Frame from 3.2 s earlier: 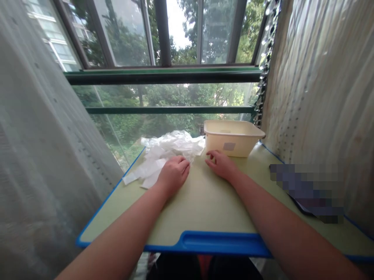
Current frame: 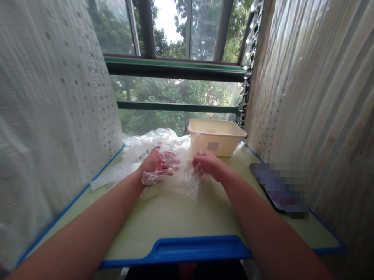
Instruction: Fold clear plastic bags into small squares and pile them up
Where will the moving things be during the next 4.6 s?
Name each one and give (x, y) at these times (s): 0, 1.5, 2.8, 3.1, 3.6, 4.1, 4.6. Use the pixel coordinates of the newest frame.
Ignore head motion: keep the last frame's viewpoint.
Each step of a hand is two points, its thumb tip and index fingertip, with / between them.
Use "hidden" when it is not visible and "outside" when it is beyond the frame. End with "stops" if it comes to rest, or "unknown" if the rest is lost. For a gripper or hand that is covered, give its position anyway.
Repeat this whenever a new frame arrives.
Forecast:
clear crinkled plastic bag: (178, 171) (183, 166) (199, 211) (194, 210) (192, 201) (197, 206) (194, 202)
right hand: (192, 163)/(193, 162) (196, 146)/(185, 159) (188, 169)/(196, 174) (192, 172)/(192, 175) (189, 166)/(187, 165) (191, 168)/(189, 169) (194, 168)/(195, 168)

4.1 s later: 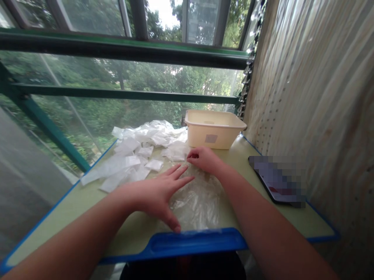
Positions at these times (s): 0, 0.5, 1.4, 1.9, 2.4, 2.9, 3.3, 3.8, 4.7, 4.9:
left hand: (175, 229)/(194, 176) (177, 221)/(188, 166) (189, 182)/(185, 161) (184, 173)/(182, 162) (183, 173)/(182, 163) (183, 175)/(183, 169) (187, 177)/(189, 165) (191, 176)/(191, 173) (190, 184)/(194, 180) (190, 184)/(194, 180)
right hand: (188, 160)/(187, 161) (192, 160)/(193, 160) (197, 168)/(194, 161) (198, 161)/(199, 161) (200, 154)/(197, 143) (193, 170)/(191, 169) (198, 168)/(195, 165) (202, 171)/(195, 166) (195, 169)/(194, 166) (196, 169)/(197, 165)

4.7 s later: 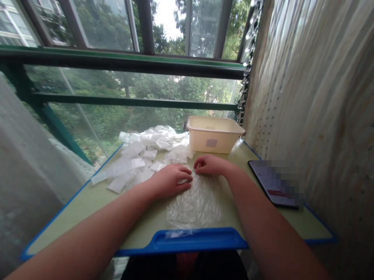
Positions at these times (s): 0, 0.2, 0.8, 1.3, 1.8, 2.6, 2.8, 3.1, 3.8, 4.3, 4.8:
clear crinkled plastic bag: (194, 202) (193, 203) (194, 201) (191, 200) (186, 195) (184, 195) (185, 197) (186, 199) (187, 201) stops
left hand: (190, 185)/(194, 182) (191, 186)/(195, 182) (182, 166)/(186, 163) (172, 168)/(168, 168) (173, 166)/(179, 155) (179, 163)/(181, 164) (179, 172)/(176, 168) (179, 179)/(176, 177) (179, 176)/(179, 178) (179, 184)/(176, 177) unknown
right hand: (196, 172)/(195, 170) (197, 172)/(197, 168) (195, 165)/(199, 167) (187, 163)/(192, 165) (186, 168)/(186, 161) (189, 164)/(189, 165) (189, 167)/(189, 166) (190, 174)/(190, 174) (187, 175)/(185, 176) (186, 181)/(182, 178) (182, 171)/(182, 172)

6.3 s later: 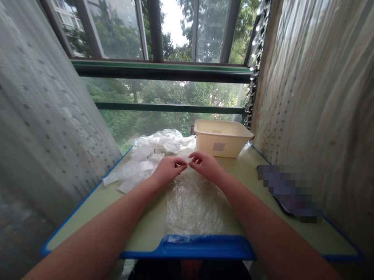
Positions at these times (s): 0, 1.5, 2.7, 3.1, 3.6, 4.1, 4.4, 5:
clear crinkled plastic bag: (194, 204) (196, 208) (196, 215) (195, 218) (193, 221) (194, 221) (192, 221) (196, 211)
left hand: (188, 166)/(188, 167) (187, 176)/(190, 176) (181, 177)/(187, 179) (186, 187)/(187, 180) (187, 189)/(191, 183) (193, 185)/(190, 169) (195, 194)/(189, 173) (200, 190)/(198, 170)
right hand: (189, 164)/(189, 160) (194, 180)/(191, 176) (193, 187)/(190, 179) (189, 191)/(186, 178) (189, 191)/(188, 176) (189, 178)/(194, 166) (188, 178)/(194, 166) (221, 189)/(222, 188)

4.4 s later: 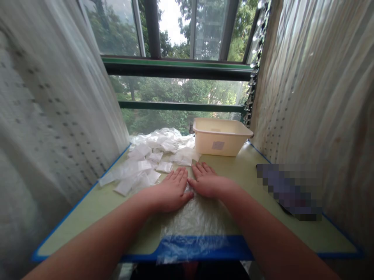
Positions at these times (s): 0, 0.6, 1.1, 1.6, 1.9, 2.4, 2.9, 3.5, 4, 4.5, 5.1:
clear crinkled plastic bag: (192, 221) (196, 211) (201, 204) (201, 203) (201, 203) (198, 204) (200, 206) (198, 207) (200, 208) (205, 202) (203, 200)
left hand: (194, 193)/(189, 173) (200, 189)/(198, 169) (193, 179)/(201, 171) (185, 171)/(191, 164) (182, 163)/(184, 158) (175, 171)/(163, 172) (172, 176)/(163, 177) (165, 177)/(163, 179) (179, 174)/(174, 174) (189, 176)/(187, 170) (184, 164)/(184, 163)
right hand: (188, 177)/(193, 165) (221, 188)/(222, 188) (217, 174)/(213, 170) (209, 182)/(210, 179) (211, 187)/(214, 184) (214, 192)/(211, 186) (211, 191)/(208, 186) (208, 187)/(206, 185) (206, 190)/(205, 188) (209, 180)/(210, 182) (208, 183)/(205, 178)

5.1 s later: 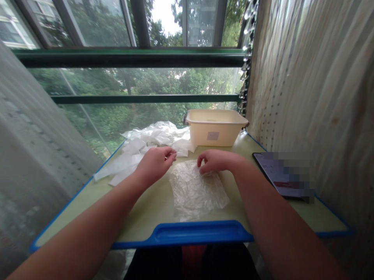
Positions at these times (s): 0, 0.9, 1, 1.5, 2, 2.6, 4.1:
clear crinkled plastic bag: (198, 190) (198, 193) (198, 193) (201, 195) (204, 197) (203, 199) (208, 200)
left hand: (176, 155)/(177, 155) (179, 160)/(180, 161) (180, 161)/(181, 162) (183, 163)/(184, 161) (187, 180)/(189, 177) (198, 186)/(199, 181) (183, 186)/(190, 173)
right hand: (202, 173)/(200, 169) (197, 173)/(200, 169) (197, 174)/(200, 170) (203, 172)/(207, 173) (205, 181)/(209, 178) (205, 180)/(211, 178) (194, 171)/(189, 172)

